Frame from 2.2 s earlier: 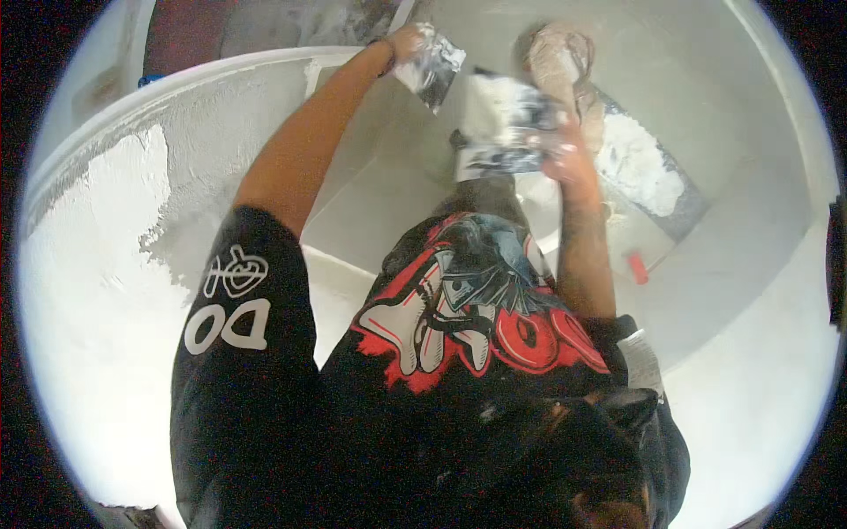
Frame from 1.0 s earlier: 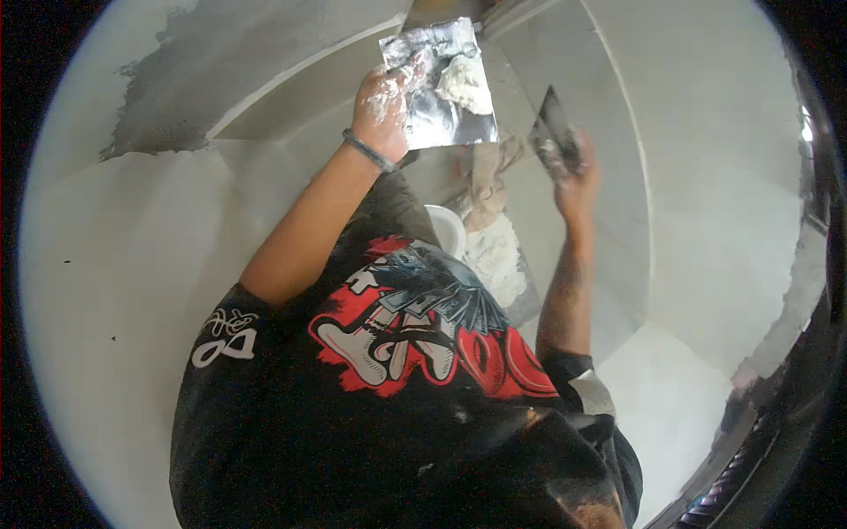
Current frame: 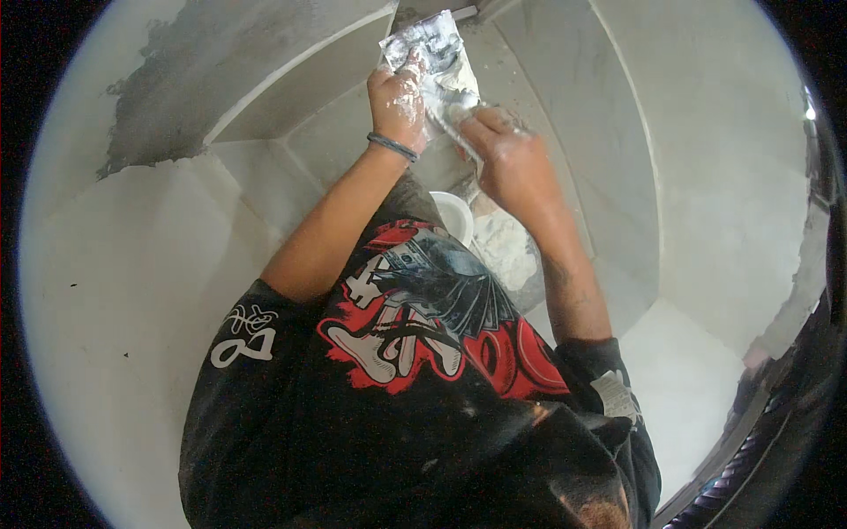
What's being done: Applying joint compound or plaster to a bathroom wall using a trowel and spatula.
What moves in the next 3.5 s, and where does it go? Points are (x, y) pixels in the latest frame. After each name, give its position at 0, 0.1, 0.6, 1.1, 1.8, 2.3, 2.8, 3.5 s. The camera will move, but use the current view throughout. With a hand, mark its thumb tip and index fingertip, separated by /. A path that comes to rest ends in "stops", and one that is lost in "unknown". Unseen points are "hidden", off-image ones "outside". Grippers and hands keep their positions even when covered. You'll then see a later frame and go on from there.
flat metal putty blade: (431, 63) (430, 66) (434, 57) (436, 47) (475, 81) (473, 99) (430, 106) (474, 107)
flat metal putty blade: (457, 136) (458, 138) (462, 131) (477, 119) (547, 136) (568, 96) (479, 147) (580, 164)
left hand: (415, 59)/(418, 67) (410, 61)/(413, 67) (422, 53)/(418, 67) (424, 51)/(430, 49) (452, 63)/(475, 56) (443, 80)/(464, 66) (400, 97)/(439, 92) (479, 80)/(479, 79)
right hand: (492, 156)/(467, 122) (497, 163)/(472, 132) (500, 152)/(477, 121) (513, 140)/(486, 108) (547, 151)/(549, 104) (577, 118)/(578, 86) (482, 152)/(480, 128) (587, 183)/(590, 159)

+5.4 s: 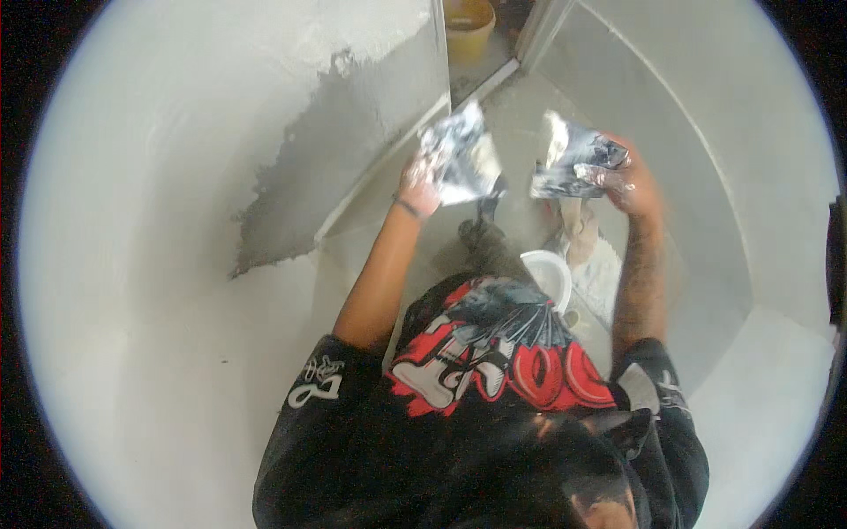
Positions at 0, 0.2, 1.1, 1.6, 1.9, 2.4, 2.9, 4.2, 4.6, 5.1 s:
flat metal putty blade: (462, 155) (432, 189) (444, 204) (451, 206) (455, 208) (453, 212) (451, 217) (472, 207) (473, 202) (484, 192)
flat metal putty blade: (573, 159) (535, 90) outside (400, 83) outside (408, 72) (433, 40) outside outside (424, 68)
left hand: (440, 174)/(442, 152) (418, 205)/(424, 182) (425, 223)/(430, 202) (444, 212)/(447, 196) (438, 215)/(442, 202) (438, 212)/(443, 195) (441, 223)/(448, 200) (454, 226)/(457, 205) (456, 214)/(463, 200) (443, 210)/(453, 198)
right hand: (572, 181)/(560, 152) (545, 103)/(558, 79) (478, 12)/outside (397, 119)/(431, 48) (489, 14)/outside (397, 112)/(445, 33) (417, 81)/(470, 22) (441, 25)/outside (489, 22)/outside (397, 111)/(443, 26)

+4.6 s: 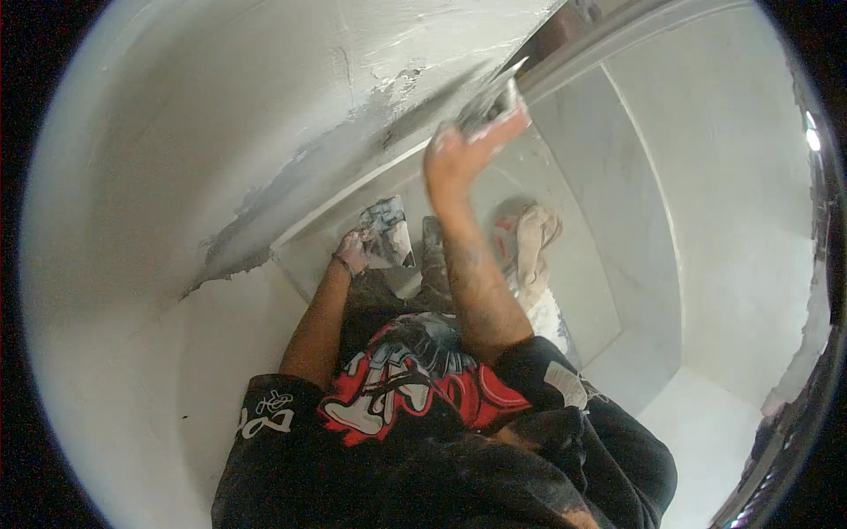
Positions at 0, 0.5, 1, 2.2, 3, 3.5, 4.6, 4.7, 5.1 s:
flat metal putty blade: (385, 233) (396, 225) (408, 217) (437, 212) (453, 200) (451, 193) (429, 200) (419, 209) (381, 225)
flat metal putty blade: (490, 103) (396, 165) (394, 116) (582, 197) (532, 246) (542, 244) (511, 222) (527, 193) (503, 15)
left hand: (370, 242)/(377, 230) (360, 238)/(369, 227) (380, 254)/(391, 234) (407, 195)/(430, 192) (434, 191)/(441, 180) (437, 201)/(446, 182) (405, 191)/(430, 175) (410, 204)/(419, 189) (369, 242)/(373, 224)
right hand: (453, 130)/(515, 101) (365, 191)/(422, 138) (355, 155)/(429, 111) (580, 237)/(597, 190) (524, 263)/(538, 235) (547, 277)/(556, 236) (532, 234)/(520, 199) (542, 209)/(533, 175) (485, 47)/(512, 14)

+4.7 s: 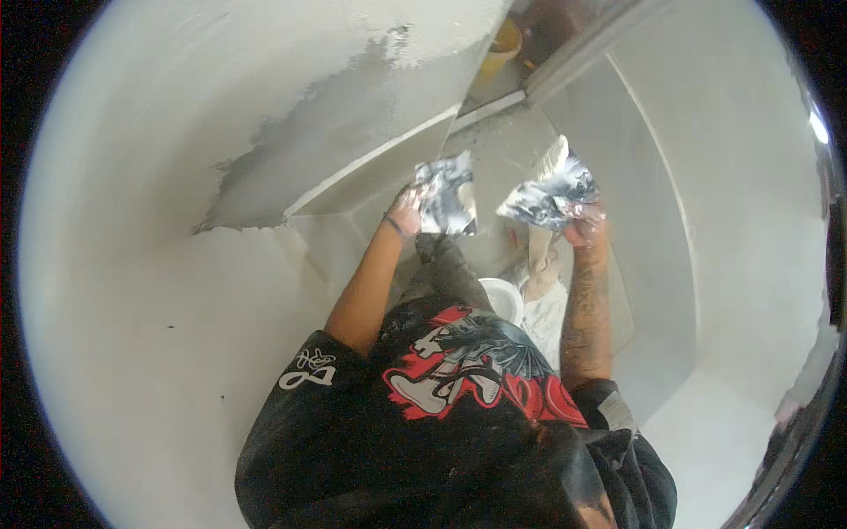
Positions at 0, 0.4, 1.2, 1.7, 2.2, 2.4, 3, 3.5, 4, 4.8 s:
flat metal putty blade: (446, 196) (415, 209) (425, 211) (447, 194) (442, 204) (451, 193) (449, 207) (451, 200) (468, 198) (504, 144)
flat metal putty blade: (552, 189) outside (517, 66) (442, 49) (531, 39) (442, 60) (560, 34) (601, 46) (436, 58) (555, 181)
left hand: (437, 190)/(449, 176) (400, 224)/(407, 207) (418, 207)/(426, 197) (426, 202)/(433, 191) (421, 197)/(433, 194) (421, 197)/(431, 193) (426, 197)/(434, 194) (431, 196)/(443, 191) (441, 191)/(451, 186) (493, 126)/(511, 122)
right hand: (565, 208)/(560, 172) (495, 32)/outside (469, 81)/(541, 58) (410, 84)/(470, 46) (485, 55)/(554, 46) (395, 90)/(470, 56) (526, 50)/(582, 33) (579, 60)/(626, 43) (393, 106)/(467, 55) (532, 211)/(575, 171)

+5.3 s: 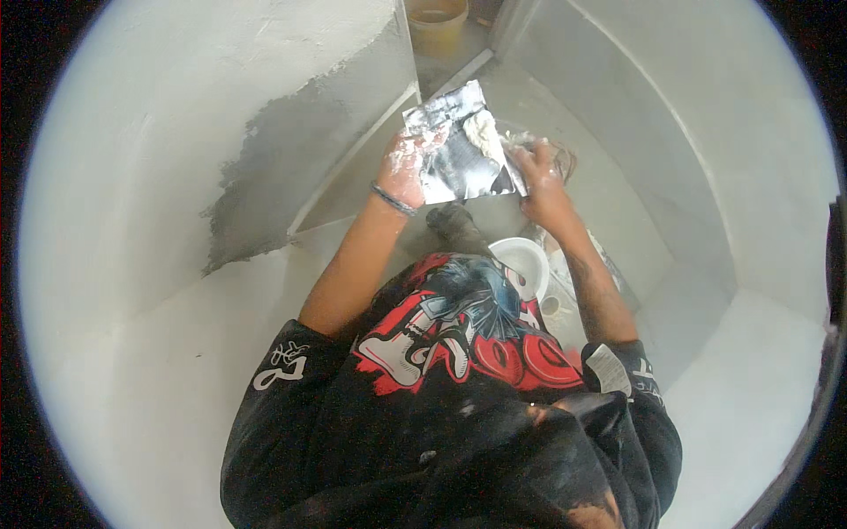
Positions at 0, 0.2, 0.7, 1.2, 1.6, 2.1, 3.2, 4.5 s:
flat metal putty blade: (458, 144) (468, 144) (458, 141) (417, 147) (394, 288) (381, 317) (399, 326) (382, 295)
flat metal putty blade: (516, 156) (569, 151) (493, 167) (472, 228) (416, 91) (333, 115) (317, 93) (429, 296)
left hand: (433, 128)/(447, 116) (451, 129)/(463, 114) (437, 138)/(455, 122) (423, 168)/(420, 154) (396, 286)/(395, 278) (376, 305)/(378, 306) (391, 317)/(386, 319) (357, 284)/(376, 255)
right hand: (528, 184)/(514, 144) (562, 174)/(561, 134) (535, 192)/(497, 155) (500, 232)/(480, 197) (418, 133)/(413, 80) (326, 150)/(336, 84) (299, 161)/(332, 75) (457, 314)/(421, 297)

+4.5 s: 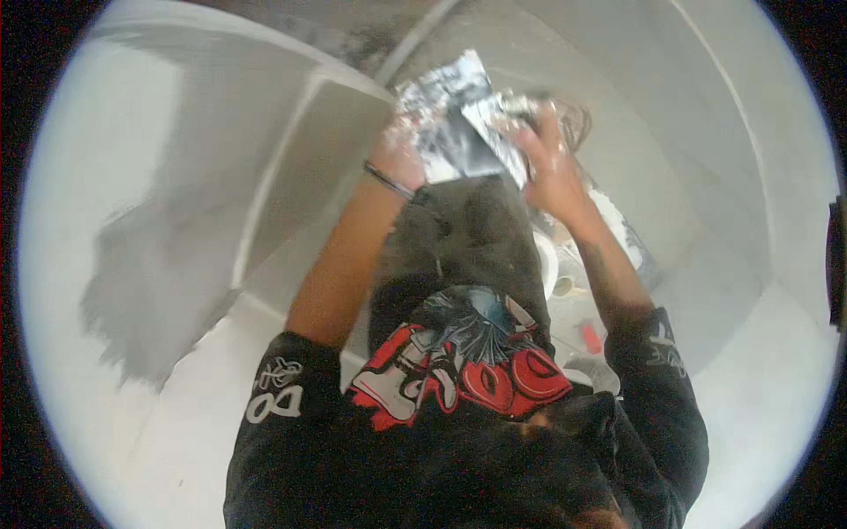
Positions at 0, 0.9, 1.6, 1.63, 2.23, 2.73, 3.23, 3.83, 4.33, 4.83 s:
flat metal putty blade: (446, 119) (283, 137) (407, 156) (404, 157) (448, 171) (451, 174) (462, 170) (454, 225) (509, 210) (509, 205)
flat metal putty blade: (503, 130) (567, 249) (551, 238) (550, 236) (550, 227) (556, 230) (573, 246) (560, 211) (581, 214) (558, 193)
left hand: (424, 95)/(448, 77) (292, 125)/(309, 114) (425, 119)/(429, 122) (424, 120)/(429, 124) (458, 151)/(469, 155) (469, 158)/(470, 156) (469, 157)/(476, 155) (464, 222)/(474, 202) (497, 202)/(498, 182) (485, 209)/(488, 185)
right hand: (523, 165)/(501, 119) (561, 260)/(566, 258) (551, 245)/(552, 243) (550, 244)/(551, 242) (549, 235)/(552, 235) (552, 235)/(558, 233) (575, 262)/(576, 256) (578, 228)/(595, 202) (588, 222)/(574, 204) (561, 201)/(545, 192)

